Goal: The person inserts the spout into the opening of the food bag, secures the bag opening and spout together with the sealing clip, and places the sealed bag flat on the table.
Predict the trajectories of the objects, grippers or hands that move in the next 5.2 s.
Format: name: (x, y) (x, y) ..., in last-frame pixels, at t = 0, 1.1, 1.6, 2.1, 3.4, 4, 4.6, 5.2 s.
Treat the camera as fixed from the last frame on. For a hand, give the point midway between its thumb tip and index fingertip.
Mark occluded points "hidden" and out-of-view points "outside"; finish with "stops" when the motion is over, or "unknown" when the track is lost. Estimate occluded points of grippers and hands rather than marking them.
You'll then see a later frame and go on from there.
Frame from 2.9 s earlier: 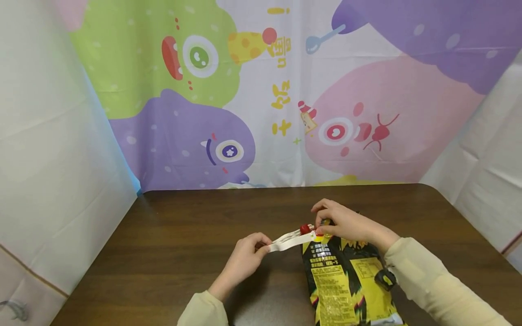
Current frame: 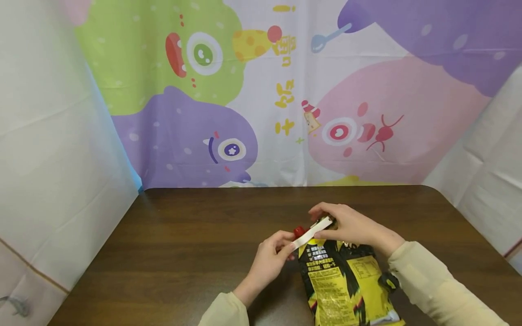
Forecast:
yellow and black snack bag: (344, 274) (341, 275) (338, 275) (334, 274) (331, 273) (324, 268) (314, 260) (310, 257)
white sealing clip with red spout: (310, 233) (307, 234) (306, 232) (305, 228) (304, 226) (297, 222) (286, 216) (281, 214)
left hand: (293, 238) (291, 238) (291, 236) (289, 233) (287, 231) (280, 228) (270, 223) (266, 221)
right hand: (307, 222) (317, 216) (314, 210) (313, 211) (313, 212) (320, 206) (327, 223) (316, 239)

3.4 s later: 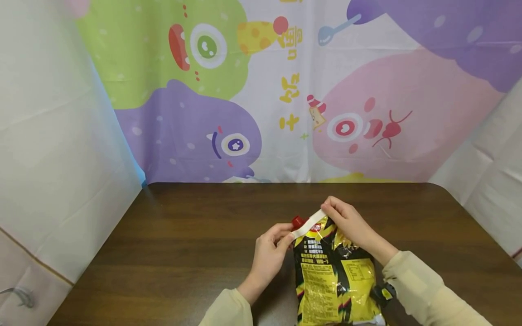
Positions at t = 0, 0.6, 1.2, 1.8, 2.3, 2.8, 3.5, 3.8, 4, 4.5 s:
yellow and black snack bag: (335, 271) (328, 266) (318, 258) (313, 255) (315, 257) (318, 255) (319, 253) (319, 253) (319, 253) (316, 256)
white sealing clip with red spout: (308, 224) (301, 219) (289, 213) (285, 210) (284, 212) (283, 213) (286, 214) stops
left hand: (291, 228) (284, 225) (274, 219) (270, 217) (269, 219) (272, 220) (271, 230) (278, 236) (279, 238) (279, 243)
right hand: (317, 209) (325, 203) (331, 220) (320, 236) (321, 236) (323, 232) (326, 231) (329, 232) (331, 235) (329, 239)

